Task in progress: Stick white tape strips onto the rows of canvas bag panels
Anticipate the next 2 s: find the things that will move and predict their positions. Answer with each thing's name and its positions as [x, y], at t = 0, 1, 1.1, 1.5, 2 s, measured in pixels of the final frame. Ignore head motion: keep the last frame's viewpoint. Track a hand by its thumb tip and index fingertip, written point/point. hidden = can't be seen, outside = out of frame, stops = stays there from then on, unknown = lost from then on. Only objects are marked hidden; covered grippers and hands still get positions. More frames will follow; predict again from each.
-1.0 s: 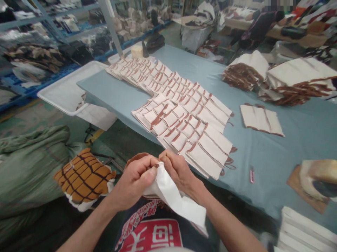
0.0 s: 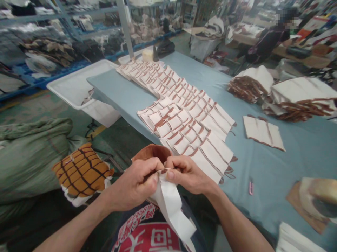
canvas bag panel with brown lining: [153, 161] [167, 159] [168, 158] [164, 160] [176, 156]
white tape strip: [174, 209] [181, 209] [183, 208] [181, 208] [192, 202]
left hand: [159, 175]/[157, 183] [161, 178]/[168, 182] [161, 177]/[170, 181] [166, 179]/[177, 179] [171, 175]/[175, 186]
right hand: [163, 175]/[175, 179] [173, 180]/[184, 181] [173, 180]/[185, 181] [175, 175]/[171, 178] [188, 179]/[190, 184]

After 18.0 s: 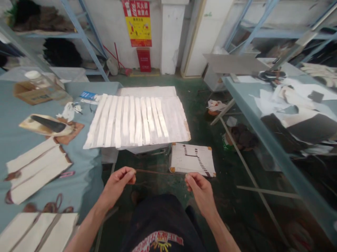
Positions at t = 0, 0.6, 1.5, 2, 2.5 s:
thin brown thread: [160, 173] [153, 165] [122, 166] [72, 125] [27, 139]
left hand: [137, 171]/[135, 180] [123, 144]/[125, 150] unknown
right hand: [187, 176]/[186, 181] [181, 170]/[179, 176] [118, 203]/[119, 180] [115, 132]/[124, 137] [52, 130]/[51, 127]

